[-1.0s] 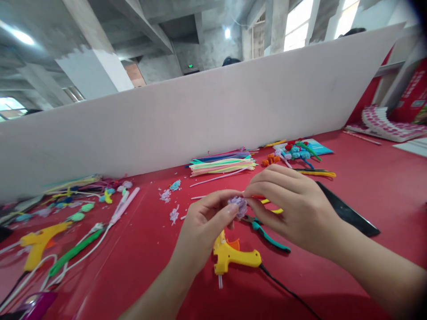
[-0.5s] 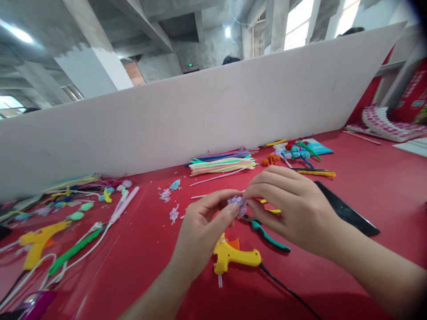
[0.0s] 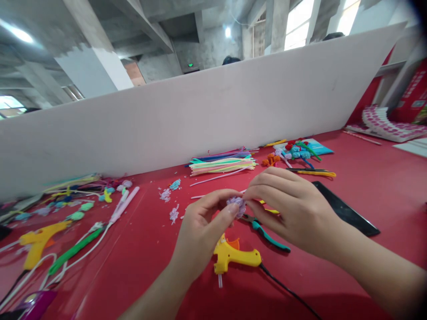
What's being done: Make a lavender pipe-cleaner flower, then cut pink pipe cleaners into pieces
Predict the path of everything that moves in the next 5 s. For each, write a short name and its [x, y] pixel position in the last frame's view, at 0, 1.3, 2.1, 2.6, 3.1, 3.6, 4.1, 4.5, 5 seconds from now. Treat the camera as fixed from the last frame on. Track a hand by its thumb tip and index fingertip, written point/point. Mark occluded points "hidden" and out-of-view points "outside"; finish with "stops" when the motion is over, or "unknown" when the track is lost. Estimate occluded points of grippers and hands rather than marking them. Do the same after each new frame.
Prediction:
lavender pipe-cleaner flower: [236, 206] [235, 202] [238, 202] [240, 202] [240, 204] [240, 204] [239, 205] [240, 206] [218, 209]
left hand: [236, 205]/[242, 197] [236, 207]/[240, 194] [239, 213]/[243, 192] [237, 217]/[242, 194] [238, 217]/[244, 195] [239, 217]/[243, 196] [239, 217]/[244, 196] [240, 215]/[243, 195] [222, 219]/[224, 201]
right hand: [252, 202]/[248, 206] [260, 199]/[255, 203] [257, 202]/[252, 206] [249, 199]/[254, 199] [247, 202]/[252, 201] [246, 202]/[253, 202] [245, 201]/[253, 202] [249, 196]/[255, 200] [265, 218]/[267, 225]

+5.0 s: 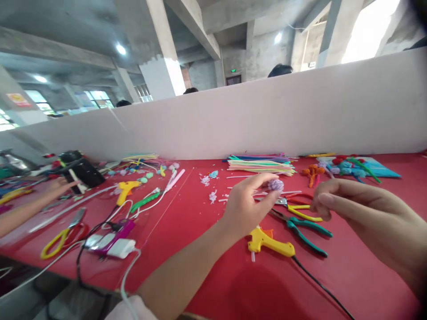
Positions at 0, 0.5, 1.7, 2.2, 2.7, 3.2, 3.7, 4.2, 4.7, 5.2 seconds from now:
lavender pipe-cleaner flower: [276, 186] [279, 245] hidden hidden outside [284, 244] [283, 194] [270, 170] [262, 162] [280, 159]
left hand: [279, 193]/[282, 181] [283, 257]/[287, 235] unknown
right hand: [321, 196]/[319, 206] [314, 262]/[300, 241] unknown

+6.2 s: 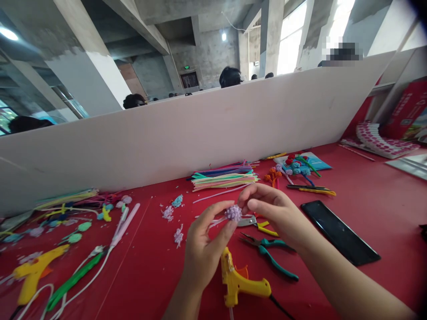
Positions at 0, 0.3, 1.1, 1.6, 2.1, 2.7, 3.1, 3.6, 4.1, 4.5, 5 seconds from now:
lavender pipe-cleaner flower: [233, 213] [222, 205] [211, 212] [203, 223] [213, 225] [200, 230] [160, 234] [200, 233] [231, 262] [218, 198] [214, 195]
left hand: [234, 222]/[233, 205] [221, 211]/[216, 195] [219, 219]/[219, 219] [209, 226]/[208, 225] [219, 236]/[222, 233] [205, 239]/[205, 237] [170, 235]/[170, 233] [205, 242]/[205, 238] [208, 253]/[206, 239] [211, 245]/[215, 264] [211, 240]/[217, 230]
right hand: [246, 203]/[244, 202] [233, 217]/[228, 210] [234, 243]/[229, 239] outside [232, 266]/[233, 265] [241, 257]/[233, 248] [276, 216]/[274, 214] [227, 252]/[224, 249] [221, 247]/[212, 247] [233, 194]/[232, 195] [237, 210]/[235, 210]

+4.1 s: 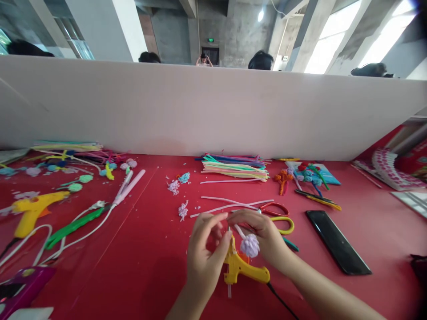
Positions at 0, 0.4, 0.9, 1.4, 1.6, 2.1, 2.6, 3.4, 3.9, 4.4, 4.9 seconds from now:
lavender pipe-cleaner flower: [250, 245] [231, 184] [224, 179] stops
black smartphone: [336, 242] [336, 242] [336, 242] [336, 242] [336, 242] [335, 232] [275, 200] [264, 199] [265, 199] [265, 199] [268, 197]
left hand: [226, 232]/[227, 219] [226, 226]/[227, 244] [226, 221]/[231, 213] unknown
right hand: [238, 230]/[230, 228] [246, 184]/[244, 185] [252, 200]/[248, 200] [281, 238]/[255, 210] [325, 240]/[328, 219] [335, 228]/[336, 217] [271, 218]/[283, 189] [264, 230]/[263, 196] [263, 228]/[262, 197] [273, 228]/[271, 197] [262, 227]/[275, 193]

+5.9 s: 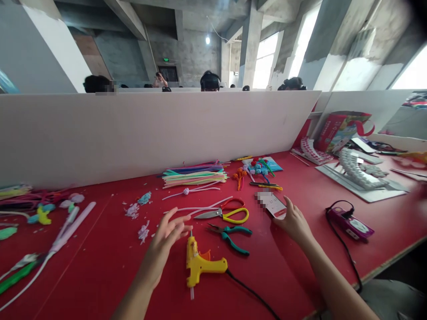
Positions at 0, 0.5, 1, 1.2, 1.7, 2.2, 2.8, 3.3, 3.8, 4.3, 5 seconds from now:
yellow glue gun: [201, 264] [201, 264] [201, 267] [200, 265] [310, 206] [303, 196] [304, 212] stops
teal-handled pliers: [229, 234] [229, 234] [229, 234] [229, 234] [229, 234] [229, 234] [229, 234] [227, 240] [215, 196] [218, 194] [222, 191]
pair of pink pipe cleaners: [199, 210] [199, 210] [199, 210] [199, 210] [199, 210] [199, 210] [199, 210] [199, 210] [199, 210] [191, 181] [225, 209]
left hand: [182, 221]/[179, 207] [170, 236]/[173, 230] [155, 244]/[158, 240] [159, 244]/[161, 238] [165, 241]/[165, 235] [166, 243]/[165, 236] [172, 243]/[173, 238] [166, 249]/[169, 242] [168, 250]/[172, 245] [166, 248]/[170, 243] outside/[278, 283]
right hand: [278, 217]/[285, 197] [272, 216]/[270, 210] [220, 274]/[213, 267] [219, 268]/[217, 270] [316, 220]/[311, 216] [303, 207]/[303, 201] [274, 217]/[270, 211] [236, 246]/[226, 232] [219, 199]/[215, 194] [205, 193]/[204, 189] [241, 216]/[237, 210]

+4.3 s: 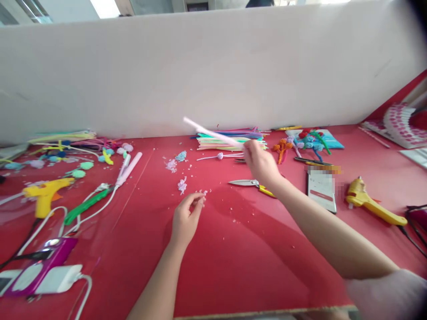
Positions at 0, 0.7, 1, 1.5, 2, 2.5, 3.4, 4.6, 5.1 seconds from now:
yellow and red scissors: [258, 185] [258, 183] [271, 171] [286, 162] [276, 164] [289, 161] [286, 164] [274, 170] [252, 183]
pair of pink pipe cleaners: [230, 141] [260, 178] [270, 165] [280, 165] [270, 166] [283, 165] [280, 169] [270, 174] [255, 195]
lavender fuzz scraps: [182, 185] [182, 185] [182, 185] [182, 185] [183, 182] [186, 184] [173, 166] stops
left hand: [203, 202]/[206, 198] [327, 312]/[324, 263] [271, 250]/[272, 216] [297, 218]/[292, 194] [225, 179]/[211, 166] [231, 181]/[222, 166] [204, 179]/[203, 162] [172, 177]/[153, 174] [212, 244]/[222, 216]
right hand: [245, 157]/[242, 153] [278, 188]/[274, 182] [286, 184]/[287, 180] [299, 177]/[297, 173] [292, 180]/[291, 173] [301, 177]/[299, 173] [296, 179]/[296, 175] [287, 185]/[286, 179] [273, 196]/[270, 189]

